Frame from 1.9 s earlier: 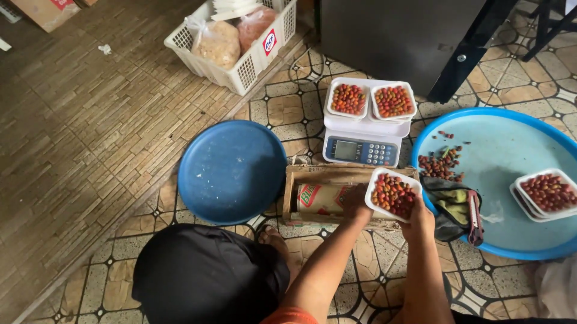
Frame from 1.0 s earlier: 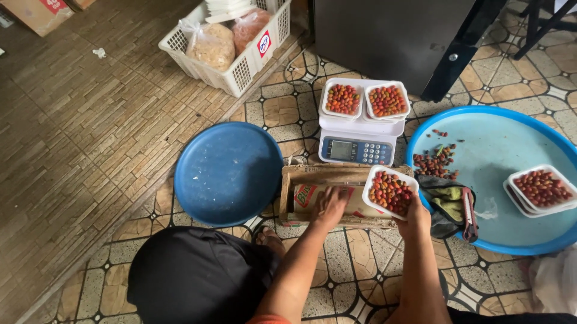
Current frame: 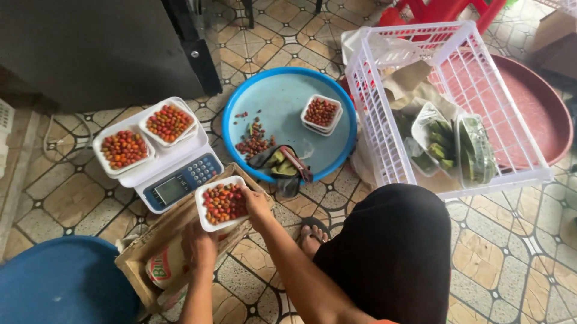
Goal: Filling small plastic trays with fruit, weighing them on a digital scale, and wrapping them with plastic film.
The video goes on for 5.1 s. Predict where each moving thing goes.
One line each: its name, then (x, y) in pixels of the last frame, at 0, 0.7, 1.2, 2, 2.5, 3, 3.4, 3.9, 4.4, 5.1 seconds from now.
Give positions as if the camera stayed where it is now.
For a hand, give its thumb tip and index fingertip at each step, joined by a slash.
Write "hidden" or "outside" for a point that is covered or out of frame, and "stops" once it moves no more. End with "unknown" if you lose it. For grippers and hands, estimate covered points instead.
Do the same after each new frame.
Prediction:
white tray of small red fruit: (223, 203) (238, 198) (237, 200) (241, 205) (237, 206) (236, 206) (238, 205) (243, 206) (235, 199) (236, 200)
roll of plastic cling film: (188, 247) (200, 241) (196, 245) (199, 235) stops
left hand: (214, 224)/(203, 218) (214, 218)/(213, 220) (205, 223)/(202, 223) (188, 228)/(185, 224) (214, 237)/(204, 236) (207, 231)/(205, 233) (204, 230)/(203, 231) outside (188, 243)/(185, 234) outside
right hand: (243, 188)/(236, 199) (252, 181)/(250, 189) (253, 185)/(250, 192) (252, 187)/(256, 192) (252, 189)/(248, 193) (252, 188)/(248, 194) (253, 189)/(251, 192) (259, 191)/(254, 194) (255, 184)/(248, 193) (254, 185)/(250, 186)

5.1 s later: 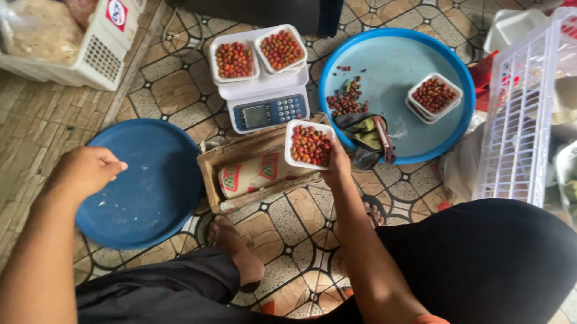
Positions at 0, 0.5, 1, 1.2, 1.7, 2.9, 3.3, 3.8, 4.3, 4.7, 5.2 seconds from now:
white tray of small red fruit: (310, 145) (307, 144) (306, 142) (307, 142) (312, 142) (313, 142) (310, 142) (316, 130) (323, 129) (320, 131) (308, 137)
left hand: (117, 173)/(118, 174) (242, 166)/(241, 162) (261, 164)/(260, 161) (267, 170)/(258, 164) (252, 171)/(248, 167) (235, 170)/(232, 173) (236, 177)/(235, 178) (207, 136)/(211, 137) (262, 149)/(262, 151) (304, 156)/(293, 139) (296, 128)/(296, 129)
right hand: (334, 137)/(328, 137) (330, 135)/(323, 141) (328, 133)/(321, 142) (330, 133)/(320, 141) (334, 135)/(324, 140) (337, 136)/(326, 143) (335, 135)/(325, 143) (343, 118)/(334, 128) (350, 114)/(347, 126) (346, 109)/(346, 124) (331, 115)/(324, 127)

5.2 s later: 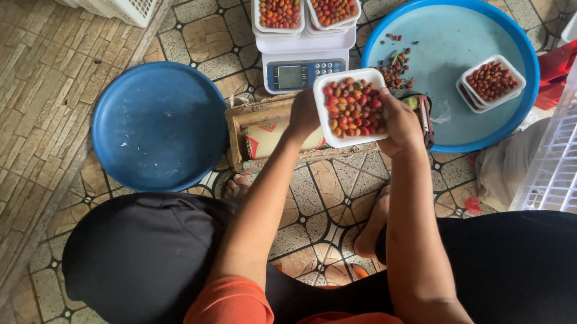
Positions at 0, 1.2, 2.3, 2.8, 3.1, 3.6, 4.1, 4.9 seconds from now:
white tray of small red fruit: (352, 107) (314, 141) (307, 131) (313, 135) (313, 140) (310, 135) (307, 134) (312, 133)
left hand: (336, 96)/(334, 97) (343, 68)/(338, 82) (330, 189)/(326, 196) (323, 166)/(324, 169) (315, 151)/(317, 135) (316, 174)/(324, 167) (296, 250)/(301, 234) (290, 149)/(286, 147)
right hand: (385, 84)/(373, 98) (336, 133)/(328, 134) (359, 117)/(317, 118) (331, 118)/(325, 126) (333, 125)/(332, 136) (334, 120)/(323, 128) (331, 124)/(322, 120) (340, 121)/(321, 124)

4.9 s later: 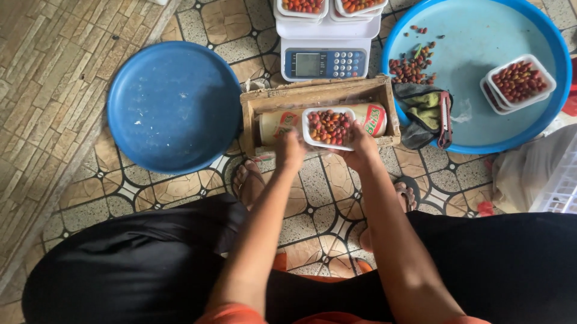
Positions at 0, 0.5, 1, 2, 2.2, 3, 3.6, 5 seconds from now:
white tray of small red fruit: (329, 128) (330, 130) (329, 131) (330, 132) (331, 132) (328, 134) (331, 139) (324, 169)
left hand: (305, 142)/(301, 140) (307, 129)/(310, 130) (317, 108)/(319, 119) (312, 118)/(314, 123) (312, 120)/(315, 125) (309, 121)/(313, 129) (324, 126)/(323, 129) (316, 160)/(311, 152)
right hand: (360, 117)/(339, 119) (360, 116)/(340, 119) (356, 122)/(345, 117) (352, 138)/(347, 142) (360, 129)/(349, 125) (361, 109)/(348, 115) (362, 121)/(353, 115) (376, 154)/(369, 159)

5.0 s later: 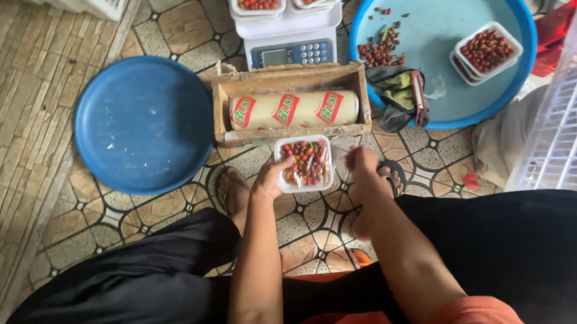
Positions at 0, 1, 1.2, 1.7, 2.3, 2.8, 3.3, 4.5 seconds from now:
white tray of small red fruit: (304, 164) (301, 168) (298, 170) (299, 169) (297, 170) (300, 166) (328, 153) (309, 104)
knife with dark red handle: (418, 97) (413, 64) (332, 83) (257, 129) (309, 123) (390, 117) (441, 72) (433, 85)
left hand: (295, 156)/(289, 149) (290, 163)/(290, 161) (289, 162)/(285, 157) (288, 162)/(284, 160) (288, 162)/(285, 159) (292, 161)/(289, 155) (316, 148)/(313, 143) (297, 103)/(287, 97)
right hand: (356, 142)/(350, 148) (412, 82)/(411, 74) (345, 87)/(343, 80) (276, 129)/(280, 125) (331, 123)/(332, 117) (406, 118)/(404, 112) (445, 84)/(440, 100) (361, 104)/(324, 129)

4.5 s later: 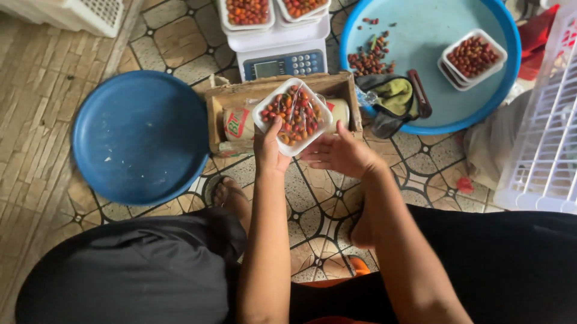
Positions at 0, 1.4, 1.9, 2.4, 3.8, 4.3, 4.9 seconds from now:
white tray of small red fruit: (292, 116) (293, 129) (291, 131) (283, 131) (293, 124) (299, 101) (312, 101)
left hand: (281, 116)/(270, 110) (246, 101)/(256, 119) (229, 102)/(239, 114) (247, 114)/(261, 117) (243, 110)/(270, 115) (274, 102)/(285, 98) (306, 116)/(301, 108)
right hand: (341, 116)/(307, 140) (316, 110)/(308, 106) (315, 112)/(305, 116) (306, 112)/(296, 112) (315, 100)/(309, 104) (336, 94)/(308, 82) (356, 99)/(325, 88)

